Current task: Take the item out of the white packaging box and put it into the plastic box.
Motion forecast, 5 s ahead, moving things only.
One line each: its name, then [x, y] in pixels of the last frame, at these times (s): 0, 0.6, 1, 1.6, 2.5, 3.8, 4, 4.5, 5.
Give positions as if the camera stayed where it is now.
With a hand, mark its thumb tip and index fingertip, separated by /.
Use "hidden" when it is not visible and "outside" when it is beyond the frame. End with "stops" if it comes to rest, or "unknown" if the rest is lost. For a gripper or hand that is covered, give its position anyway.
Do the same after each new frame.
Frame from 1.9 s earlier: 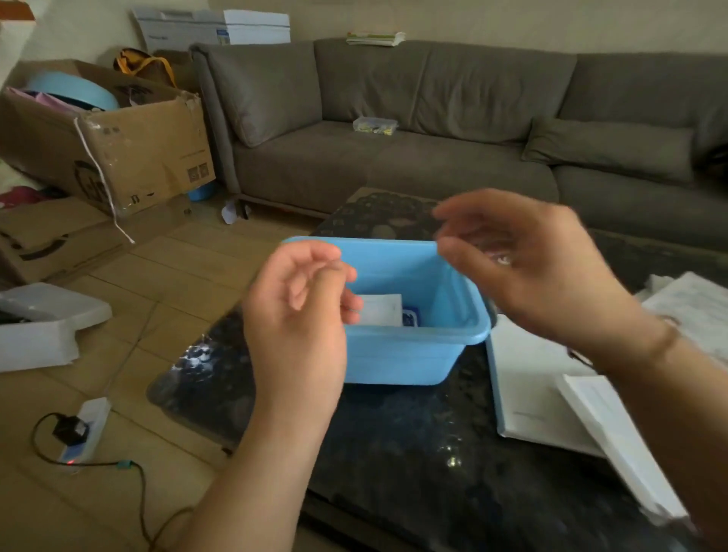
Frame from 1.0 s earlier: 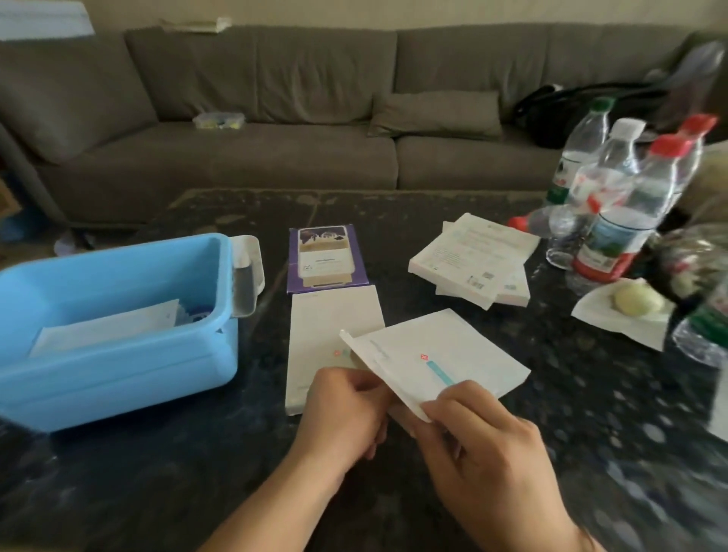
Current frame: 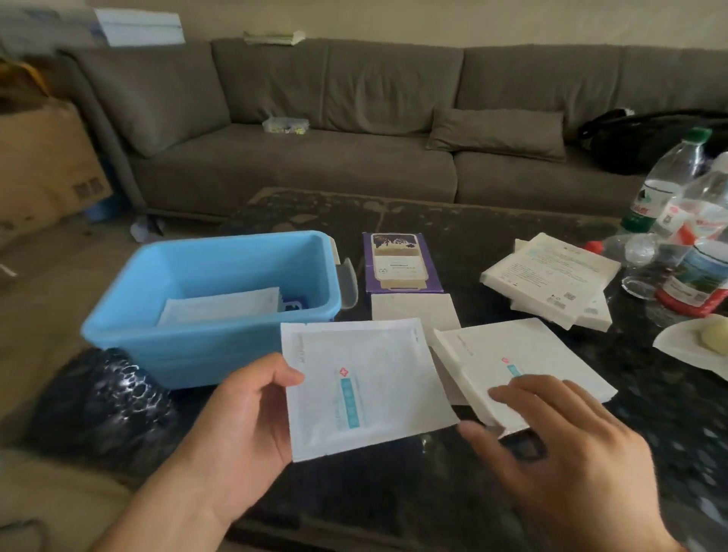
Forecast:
white cardboard packaging box: [523, 371] [447, 381] [447, 381] [447, 381] [524, 359] [575, 396] [575, 395] [590, 407] [581, 404]
white sachet with teal label: [364, 385] [238, 260] [215, 300] [222, 309] [216, 306] stops
left hand: [307, 382]/[342, 345] [38, 296]/[46, 287] [10, 306]/[26, 287] outside [334, 240]/[343, 248] [510, 330]/[518, 321] [514, 330]/[522, 321] [553, 349]/[557, 339] [543, 341]/[547, 333]
right hand: [461, 418]/[486, 408] [267, 241]/[278, 216] [234, 282]/[239, 274] [254, 295]/[261, 260] [492, 429]/[501, 425] [675, 372]/[682, 364] [677, 374]/[682, 369] outside/[654, 351] [609, 339]/[597, 333]

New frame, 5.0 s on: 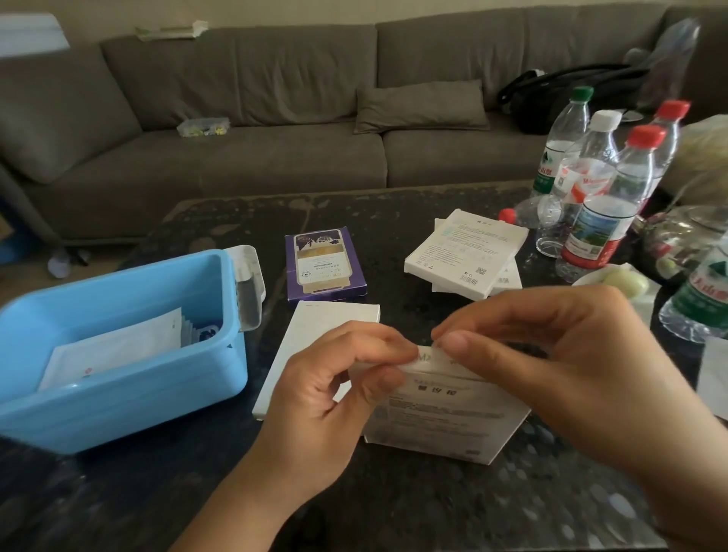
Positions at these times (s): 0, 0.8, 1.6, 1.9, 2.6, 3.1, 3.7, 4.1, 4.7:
white cardboard packaging box: [441, 407] [427, 391] [339, 336] [339, 328] [322, 314] stops
white cardboard packaging box: [466, 252] [466, 252] [466, 252] [466, 252] [461, 264] [341, 417] [309, 439] [312, 444] [305, 448]
left hand: [399, 351]/[413, 336] [445, 378]/[419, 333] [379, 389]/[337, 305] [365, 394]/[327, 317] [370, 393]/[344, 332] [298, 385]/[314, 359] [267, 404]/[296, 380] [274, 403]/[302, 384] [268, 403]/[292, 391]
right hand: [445, 345]/[439, 337] [440, 413]/[448, 413] [394, 369]/[401, 367] [442, 290]/[437, 312] [475, 306]/[456, 310] [347, 453]/[349, 414] [292, 367]/[306, 361] [312, 362]/[315, 366] [328, 373]/[299, 342]

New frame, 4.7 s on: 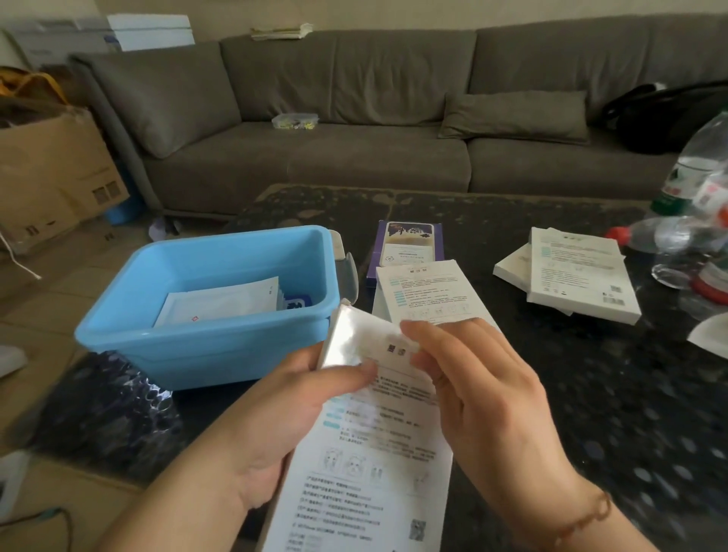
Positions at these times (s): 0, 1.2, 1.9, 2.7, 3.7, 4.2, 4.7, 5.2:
white cardboard packaging box: [370, 438] [368, 456] [371, 491] [535, 403] [505, 459] [521, 419] [558, 423] [574, 431]
left hand: [378, 377]/[396, 371] [383, 400]/[401, 387] [365, 447]/[397, 364] [501, 396]/[496, 356] [460, 402]/[454, 353] [408, 363]/[425, 343] [432, 410]/[453, 390] [440, 416]/[470, 416]
right hand: [430, 361]/[412, 322] [450, 337]/[427, 360] [366, 412]/[364, 423] [599, 366]/[568, 387] [500, 364]/[457, 410] [580, 340]/[568, 357] [627, 339]/[604, 345] [637, 342]/[621, 330]

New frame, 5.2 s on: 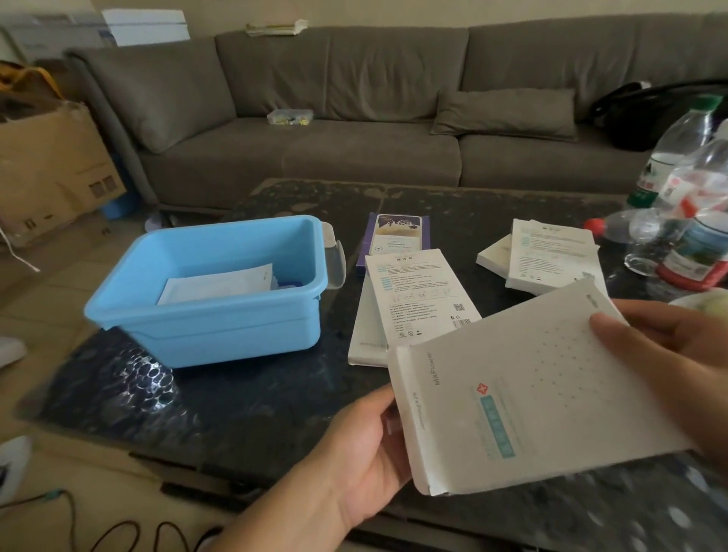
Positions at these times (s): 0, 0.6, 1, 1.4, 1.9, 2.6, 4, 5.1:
white cardboard packaging box: [529, 389] [513, 422] [501, 424] [507, 425] [509, 418] [520, 425] [527, 425] [460, 388]
white sachet with teal label: hidden hidden hidden hidden hidden hidden [391, 422] [227, 237]
left hand: [418, 384]/[445, 385] [423, 377]/[441, 386] [409, 382]/[421, 389] [406, 377]/[407, 370] [424, 391]/[401, 384] [438, 402]/[431, 393] [355, 393]/[366, 389] [27, 216]/[36, 213]
right hand: [582, 310]/[570, 300] [557, 369]/[566, 384] [365, 501]/[454, 496] [422, 431]/[461, 476] [435, 429]/[450, 455] [440, 440]/[459, 450] [446, 447]/[490, 485] [247, 218]/[260, 207]

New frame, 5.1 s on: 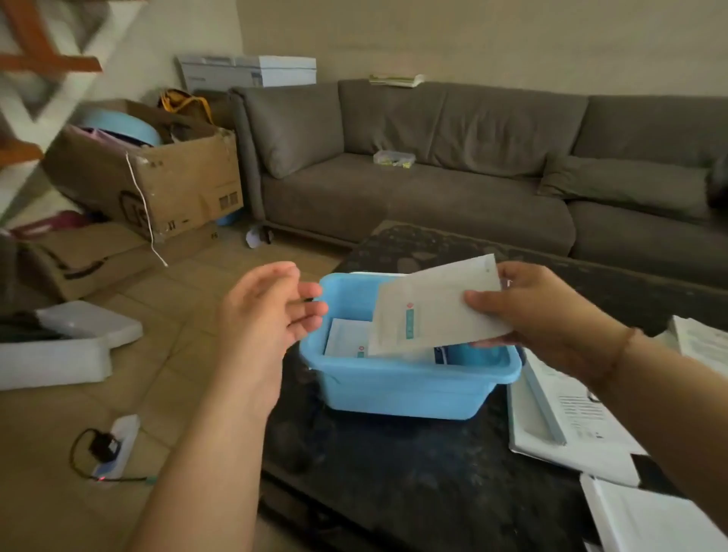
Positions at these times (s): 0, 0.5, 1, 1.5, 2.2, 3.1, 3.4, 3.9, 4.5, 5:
white cardboard packaging box: [657, 521] [657, 521] [657, 521] [657, 521] outside outside outside outside [633, 518] [633, 518]
white sachet with teal label: [438, 307] [382, 338] [381, 343] [374, 335] stops
white sachet with teal label: hidden hidden hidden hidden hidden hidden hidden outside [556, 447] [427, 313]
left hand: [295, 268]/[299, 265] [290, 268]/[298, 265] [294, 270]/[304, 269] [352, 286]/[364, 290] [605, 549]/[610, 545] outside outside [555, 530]/[584, 525] [482, 427]/[481, 385] [313, 348]/[309, 337]
right hand: [459, 293]/[463, 281] [391, 337]/[399, 333] [429, 334]/[426, 337] [481, 302]/[464, 275] outside outside outside outside [638, 486]/[619, 405] [461, 309]/[452, 303]

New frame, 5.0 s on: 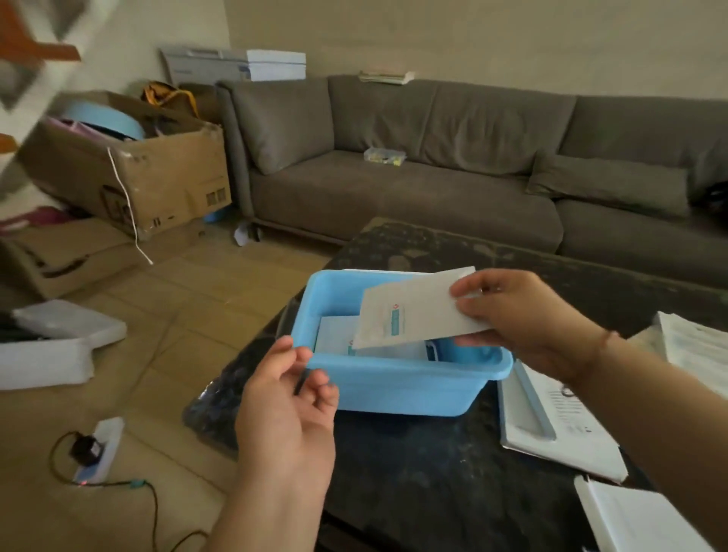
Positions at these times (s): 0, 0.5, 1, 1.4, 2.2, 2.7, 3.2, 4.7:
white cardboard packaging box: [643, 520] [643, 520] [643, 520] [643, 520] outside outside outside outside
white sachet with teal label: [419, 310] [367, 334] [367, 338] [368, 337] [389, 341] [389, 341] [389, 341] hidden
white sachet with teal label: hidden hidden hidden hidden hidden hidden outside [381, 326]
left hand: [303, 346]/[298, 335] [288, 352]/[286, 341] [297, 357]/[295, 345] [297, 353]/[298, 342] outside outside outside [277, 317]/[289, 313]
right hand: [453, 305]/[444, 299] [395, 326]/[399, 316] [418, 335]/[416, 339] [421, 334]/[420, 328] outside outside outside [405, 315]/[420, 284]

